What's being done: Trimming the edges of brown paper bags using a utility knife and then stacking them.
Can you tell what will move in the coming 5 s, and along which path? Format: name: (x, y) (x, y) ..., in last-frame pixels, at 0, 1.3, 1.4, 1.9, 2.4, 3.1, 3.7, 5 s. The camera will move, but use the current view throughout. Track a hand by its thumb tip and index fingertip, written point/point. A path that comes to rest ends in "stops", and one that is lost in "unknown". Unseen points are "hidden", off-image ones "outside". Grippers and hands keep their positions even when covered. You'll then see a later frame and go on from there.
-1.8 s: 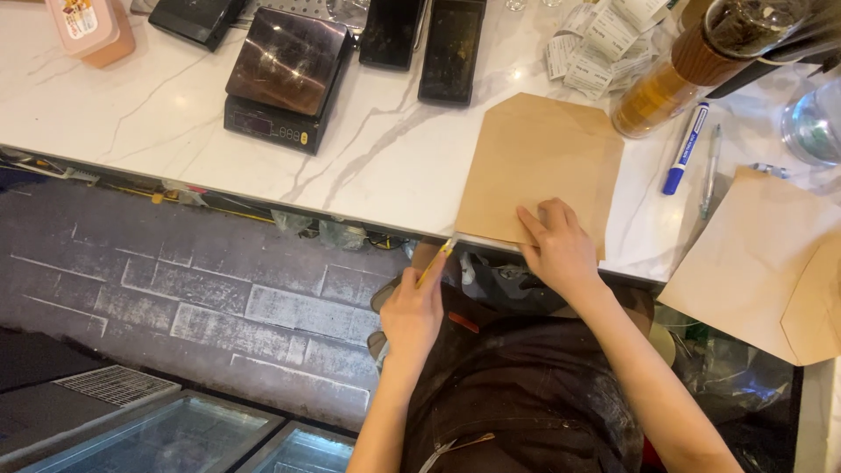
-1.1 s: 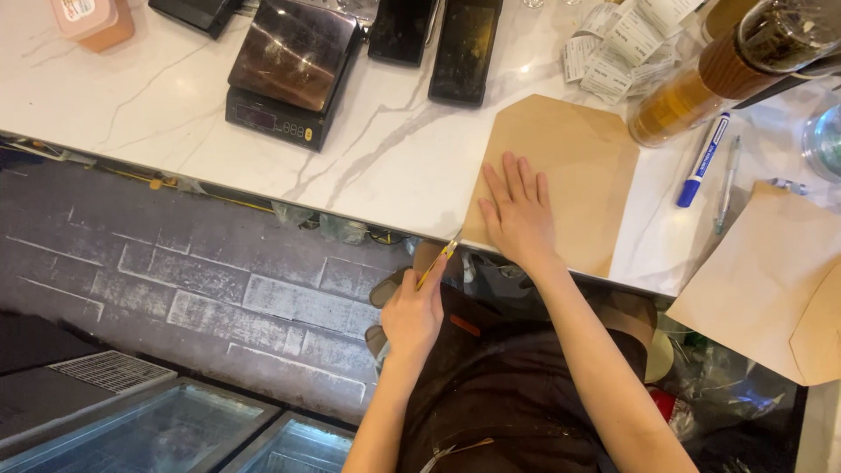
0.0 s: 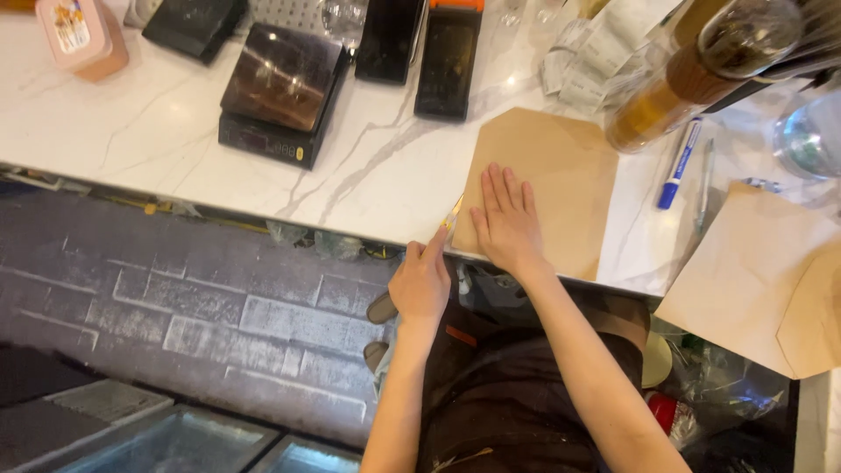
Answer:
yellow utility knife: (451, 219) (462, 274) (469, 282) (572, 309) (562, 321) (481, 261) (472, 247) (465, 270)
brown paper bag: (536, 192) (572, 205) (578, 210) outside outside hidden hidden hidden
brown paper bag: (762, 280) (762, 280) (762, 280) (762, 280) (763, 294) (563, 240) (557, 248) (559, 204)
left hand: (438, 248)/(443, 228) (455, 303)/(452, 279) (460, 309)/(458, 285) (552, 331)/(563, 308) (567, 336)/(567, 311) (510, 278)/(508, 272) (506, 270)/(501, 261) (454, 289)/(453, 269)
right hand: (475, 210)/(489, 173) (499, 246)/(496, 217) (601, 265)/(606, 237) outside (718, 337)/(726, 297) (514, 305)/(519, 259) (511, 300)/(514, 254) (533, 263)/(526, 250)

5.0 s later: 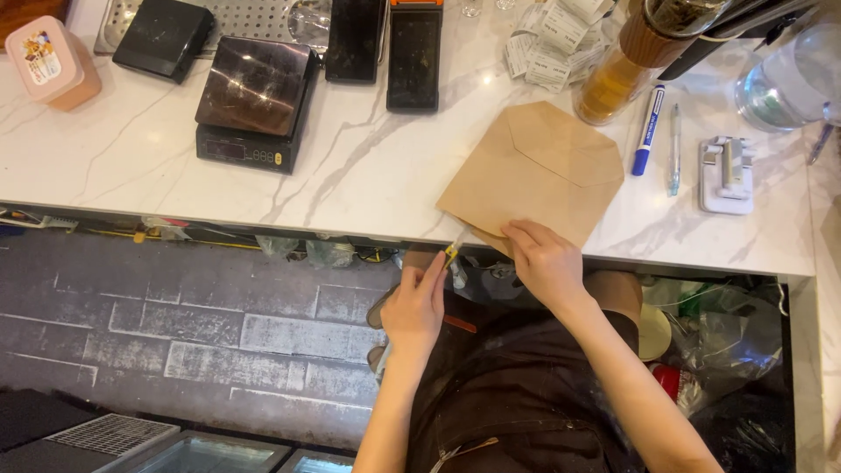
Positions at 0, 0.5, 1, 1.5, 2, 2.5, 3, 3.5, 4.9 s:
yellow utility knife: (451, 252) (442, 245) (435, 242) (439, 230) (444, 212) (445, 210) (446, 207) (429, 201) (434, 242)
left hand: (442, 273)/(439, 253) (435, 269)/(431, 250) (429, 260)/(426, 243) (431, 249)/(429, 232) (438, 231)/(435, 215) (437, 225)/(436, 211) (441, 226)/(437, 210) (422, 220)/(420, 204) (422, 263)/(420, 259)
right hand: (515, 239)/(508, 228) (492, 227)/(501, 195) (473, 182)/(485, 147) (478, 180)/(485, 146) (479, 179)/(487, 143) (480, 179)/(491, 144) (482, 179)/(491, 144) (469, 188)/(494, 144) (494, 256)/(501, 212)

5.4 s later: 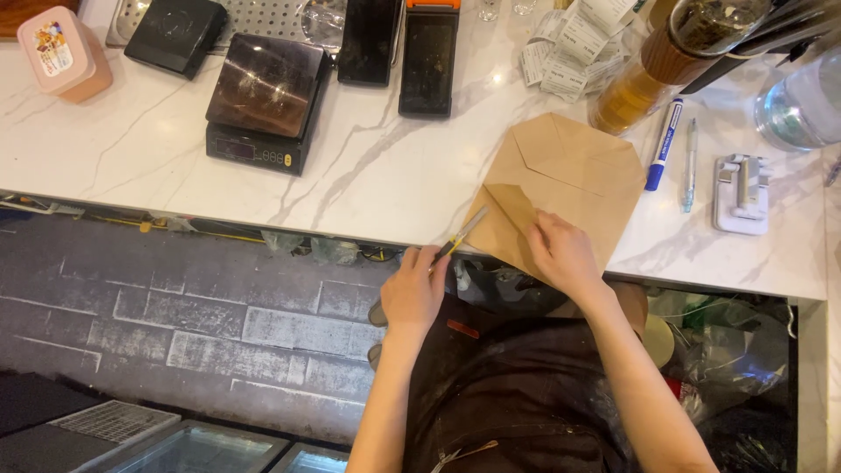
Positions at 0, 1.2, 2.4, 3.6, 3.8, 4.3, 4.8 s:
yellow utility knife: (453, 243) (424, 215) (442, 245) (428, 257) (426, 257) (428, 246) (428, 223)
brown paper bag: (557, 197) (555, 192) (519, 173) (516, 171) stops
left hand: (446, 257)/(436, 252) (422, 232)/(411, 229) (432, 264)/(426, 237) (428, 279)/(423, 257) (425, 278)/(421, 257) (425, 271)/(421, 250) (424, 250)/(422, 229)
right hand: (531, 227)/(535, 222) (519, 250)/(503, 231) (504, 240)/(484, 209) (481, 241)/(470, 205) (476, 244)/(474, 199) (458, 208)/(467, 168) (459, 205)/(462, 168)

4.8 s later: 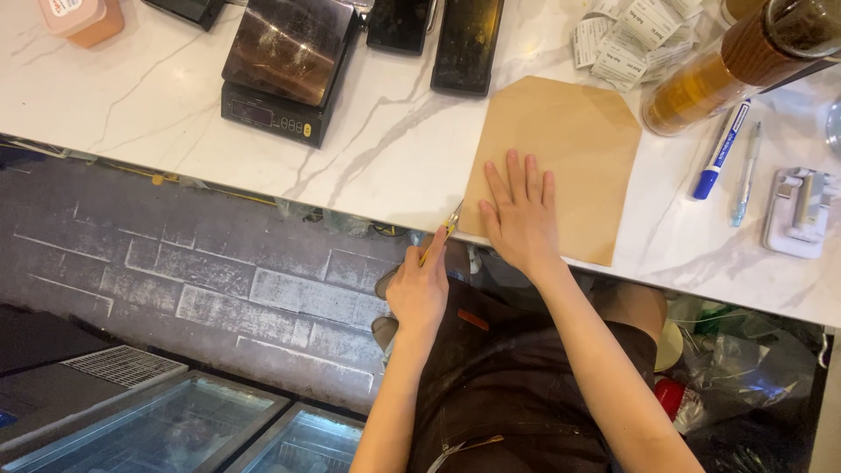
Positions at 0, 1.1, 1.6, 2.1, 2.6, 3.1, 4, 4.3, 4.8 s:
yellow utility knife: (449, 225) (452, 200) (434, 175) (422, 178) (422, 178) (422, 178) hidden hidden hidden
brown paper bag: (552, 167) (551, 168) (549, 177) (524, 171) (532, 176) (609, 263) outside outside outside
left hand: (441, 249)/(441, 227) (443, 227)/(444, 202) (424, 199)/(422, 178) (483, 236)/(490, 216) (493, 255)/(473, 215) (515, 296)/(526, 285) (830, 371)/(809, 342) outside outside
right hand: (484, 204)/(491, 164) (482, 205)/(492, 163) (480, 241)/(514, 176) (554, 176)/(629, 145) (566, 160)/(608, 138) (695, 307)/(691, 284) outside outside outside

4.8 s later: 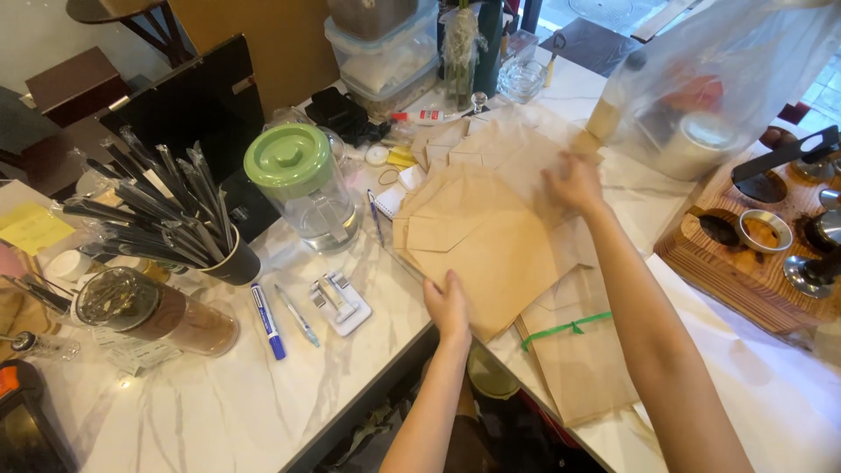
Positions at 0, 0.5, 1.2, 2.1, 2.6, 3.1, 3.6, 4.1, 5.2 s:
brown paper bag: (486, 250) (465, 234) (472, 251) (488, 240) hidden hidden hidden hidden hidden
stack of brown paper bags: (497, 230) (481, 215) (485, 230) (498, 226) (542, 173) (504, 162) (541, 144) (538, 163) (417, 306)
small bunch of brown paper bags: hidden (519, 127) (519, 127) (519, 127) hidden hidden hidden hidden (530, 176)
left hand: (451, 272)/(446, 271) (422, 236)/(413, 230) (431, 247)/(429, 246) (441, 235)/(442, 228) (461, 199)/(448, 148) (441, 175)/(432, 167) (478, 182)/(455, 155) (487, 182)/(443, 136) (373, 331)/(371, 318)
right hand: (543, 175)/(558, 158) (548, 205)/(557, 178) (582, 181)/(597, 175) (566, 217)/(558, 234) (565, 194)/(568, 171) (616, 168)/(593, 124) (563, 178)/(590, 145) (565, 183)/(580, 153) (541, 204)/(554, 167)

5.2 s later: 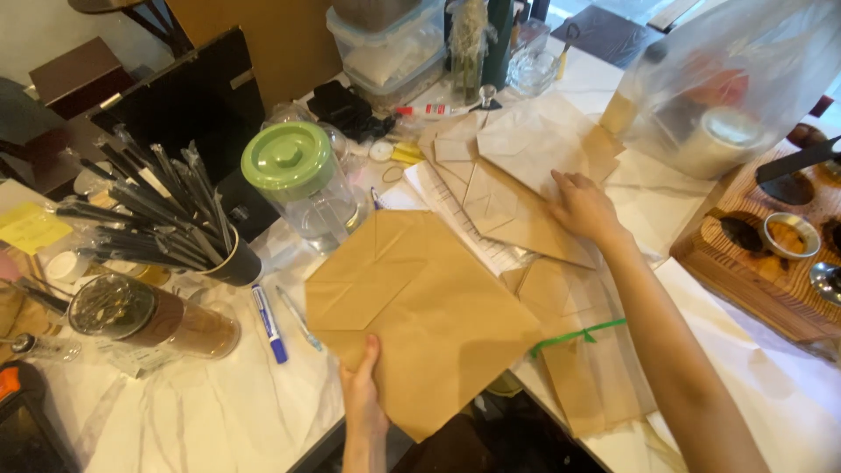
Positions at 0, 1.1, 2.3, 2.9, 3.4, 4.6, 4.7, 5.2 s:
stack of brown paper bags: (418, 315) (519, 214) (504, 277) (502, 306) (526, 259) (597, 279) (596, 284) (417, 320)
small bunch of brown paper bags: (539, 177) (547, 230) (562, 253) (552, 290) hidden hidden hidden hidden
left hand: (372, 338)/(370, 323) (495, 232)/(501, 232) (455, 284)/(454, 274) (459, 316)/(454, 302) (488, 291)/(485, 281) (558, 294)/(519, 248) (554, 290)/(519, 250) (391, 359)/(385, 345)
right hand: (549, 205)/(563, 167) (552, 275)/(527, 262) (501, 371)/(500, 350) (567, 238)/(572, 225) (602, 257)/(596, 259) (708, 285)/(683, 243) (698, 277)/(682, 240) (519, 212)/(536, 186)

